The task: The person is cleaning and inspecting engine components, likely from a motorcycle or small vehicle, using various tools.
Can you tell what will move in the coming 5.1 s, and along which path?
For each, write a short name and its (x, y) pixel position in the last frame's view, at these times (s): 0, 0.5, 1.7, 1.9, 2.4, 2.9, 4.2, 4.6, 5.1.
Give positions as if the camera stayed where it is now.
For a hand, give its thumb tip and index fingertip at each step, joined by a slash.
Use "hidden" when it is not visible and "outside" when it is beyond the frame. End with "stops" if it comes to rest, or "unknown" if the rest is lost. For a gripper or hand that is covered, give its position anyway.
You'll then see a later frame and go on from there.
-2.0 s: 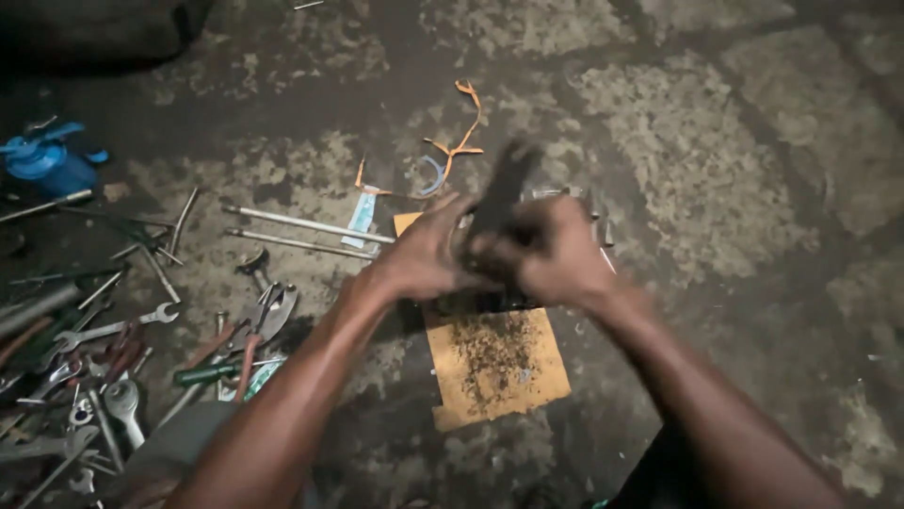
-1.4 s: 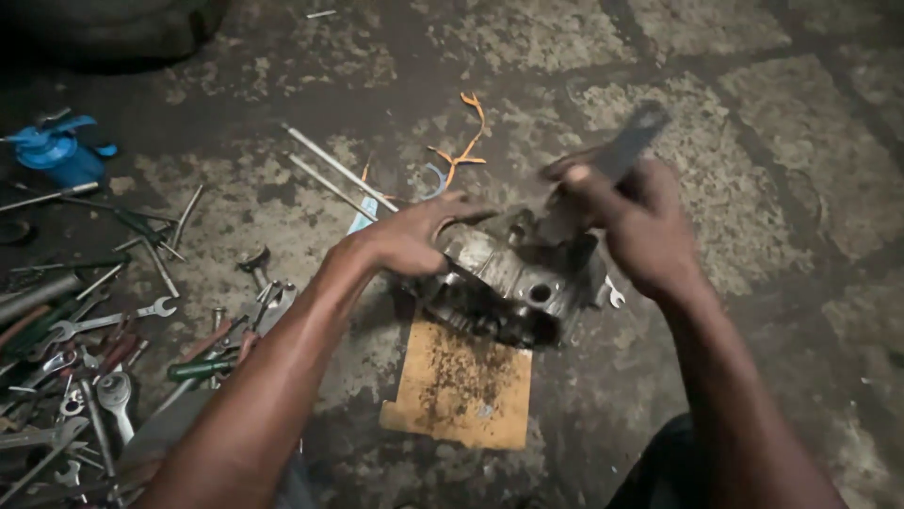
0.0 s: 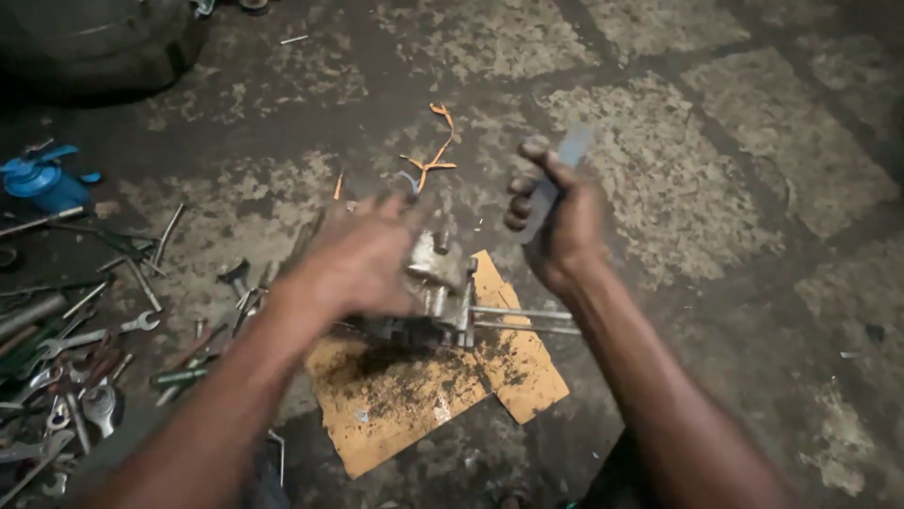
metal engine crankcase with long studs: (403, 283) (431, 284) (434, 270) (433, 274) (430, 268) (432, 275) (435, 268) (434, 262) (431, 261)
flat steel scraper blade: (554, 184) (549, 200) (518, 212) (536, 211) (513, 220) (534, 200) (465, 279) (465, 275) (465, 271)
left hand: (388, 305)/(415, 216) (439, 292)/(434, 249) (407, 229)/(437, 180) (416, 225)/(436, 181) (417, 225)/(436, 182) (421, 227)/(438, 183) (428, 214)/(440, 203) (426, 214)/(426, 211) (424, 208)/(436, 201)
right hand: (552, 159)/(525, 154) (587, 159)/(532, 154) (560, 154)/(532, 199) (609, 153)/(560, 193) (560, 159)/(528, 204) (592, 139)/(563, 185) (417, 355)/(426, 335) (411, 317)/(426, 307) (424, 317)/(449, 318)

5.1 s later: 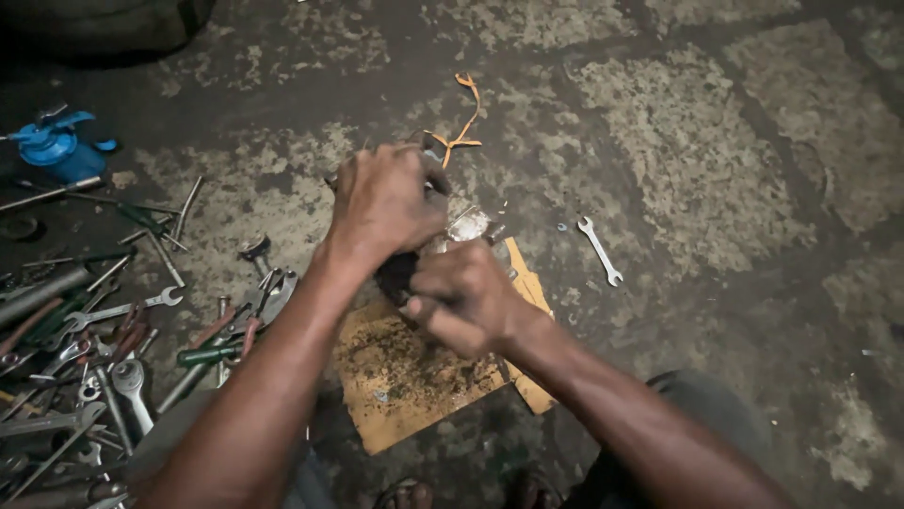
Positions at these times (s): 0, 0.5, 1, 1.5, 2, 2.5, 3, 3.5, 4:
left hand: (427, 189)/(441, 180) (423, 190)/(442, 187) (417, 194)/(431, 179) (420, 192)/(440, 182) (424, 191)/(426, 186) (427, 191)/(422, 180) (426, 193)/(439, 188) (420, 205)/(429, 194) (423, 203)/(428, 199)
right hand: (428, 311)/(454, 312) (405, 327)/(415, 308) (416, 312)/(434, 303) (403, 341)/(411, 312) (402, 340)/(414, 309) (420, 326)/(412, 303) (410, 339)/(392, 309) (398, 352)/(382, 325) (399, 332)/(410, 306)

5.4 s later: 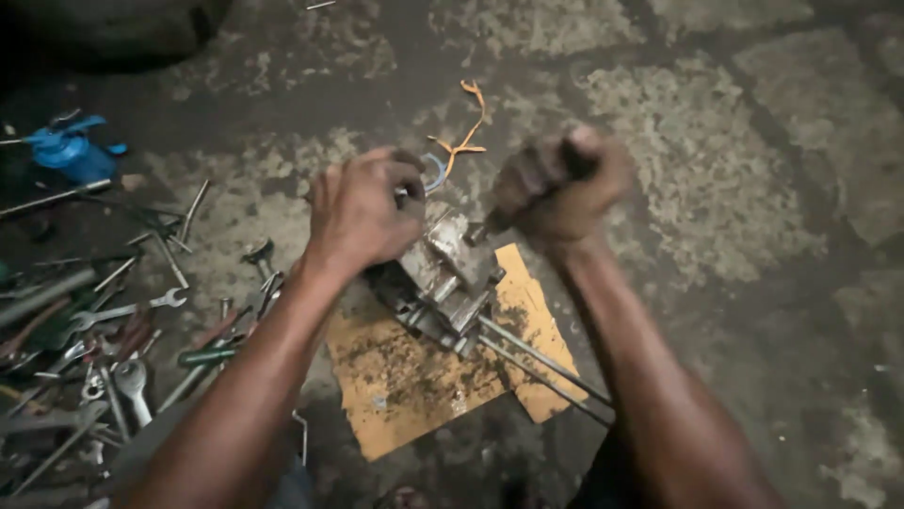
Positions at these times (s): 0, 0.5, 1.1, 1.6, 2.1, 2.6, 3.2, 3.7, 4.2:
flat steel scraper blade: (534, 187) (578, 188) (538, 192) (539, 203) (526, 199) (528, 200) (531, 197) (539, 217) (523, 235)
left hand: (410, 206)/(417, 183) (419, 213)/(427, 176) (447, 315)/(473, 221) (462, 265)/(467, 237) (468, 263)/(481, 230) (459, 260)/(464, 236) (468, 263)/(443, 242) (468, 260)/(462, 226) (456, 259)/(459, 228)
right hand: (589, 129)/(566, 183) (644, 111)/(595, 159) (528, 187)/(548, 172) (526, 198)/(549, 187) (484, 241)/(504, 229) (486, 240)/(502, 239) (481, 233)/(486, 234) (484, 239)/(486, 241) (483, 243)/(496, 252)

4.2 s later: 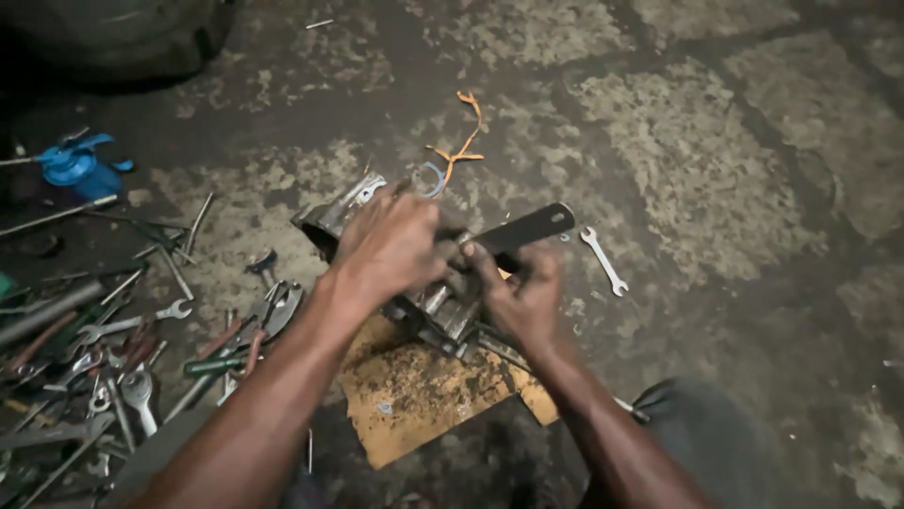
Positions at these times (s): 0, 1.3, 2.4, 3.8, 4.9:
flat steel scraper blade: (520, 230) (505, 261) (510, 244) (516, 205) (589, 228)
left hand: (453, 256)/(455, 225) (439, 251)/(429, 242) (439, 260)/(428, 238) (441, 266)/(459, 203) (423, 207)/(408, 180)
right hand: (480, 239)/(493, 248) (478, 249)/(478, 242) (482, 247)/(490, 250) (502, 216)/(507, 211) (535, 242)/(546, 247)

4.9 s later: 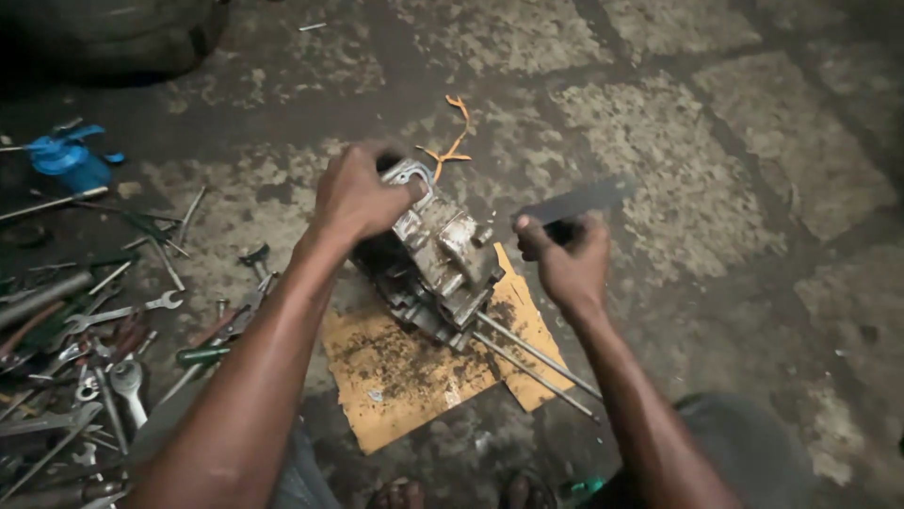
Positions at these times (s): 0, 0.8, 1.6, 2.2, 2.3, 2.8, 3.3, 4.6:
metal engine crankcase with long studs: (428, 257) (456, 269) (458, 263) (448, 263) (456, 268) (453, 252) (451, 247) (453, 222)
flat steel scraper blade: (572, 205) (599, 206) (603, 196) (528, 237) (618, 203) (574, 198) (571, 214) (563, 214)
left hand: (423, 183)/(406, 160) (467, 212)/(467, 188) (465, 206)/(462, 179) (460, 201)/(455, 175) (459, 204)/(448, 178) (450, 166)/(437, 160) (454, 191)/(400, 145) (458, 188)/(421, 142)
right hand: (524, 218)/(533, 224) (545, 241)/(545, 249) (546, 245)/(548, 241) (538, 260)/(530, 249) (564, 236)/(562, 234) (542, 223)/(554, 178) (628, 162)/(577, 205) (619, 174)/(559, 201)

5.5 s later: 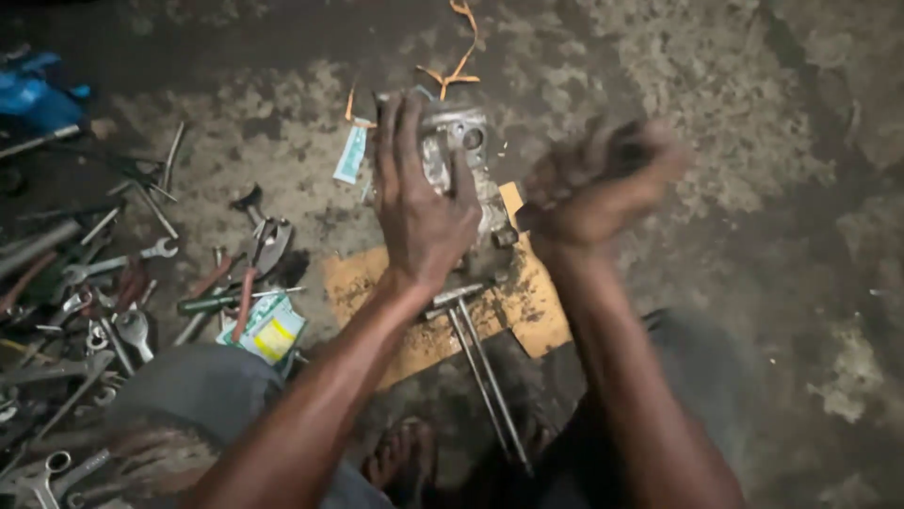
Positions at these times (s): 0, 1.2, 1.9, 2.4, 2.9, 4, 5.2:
metal engine crankcase with long studs: (445, 209) (434, 217) (437, 223) (448, 186) (451, 204) (454, 200) (467, 193)
flat steel scraper blade: (586, 177) (539, 207) (618, 165) (546, 180) (550, 157) (552, 151) (627, 126)
left hand: (455, 158)/(407, 104) (446, 154)/(394, 105) (445, 148)/(400, 72) (475, 246)/(381, 137) (406, 263)/(395, 149) (448, 234)/(402, 144) (422, 248)/(403, 146)
right hand: (660, 139)/(583, 177) (646, 162)/(592, 182) (694, 117)/(615, 153) (560, 156)/(526, 149) (513, 166)/(535, 133) (510, 170)/(522, 142) (571, 140)/(575, 132)

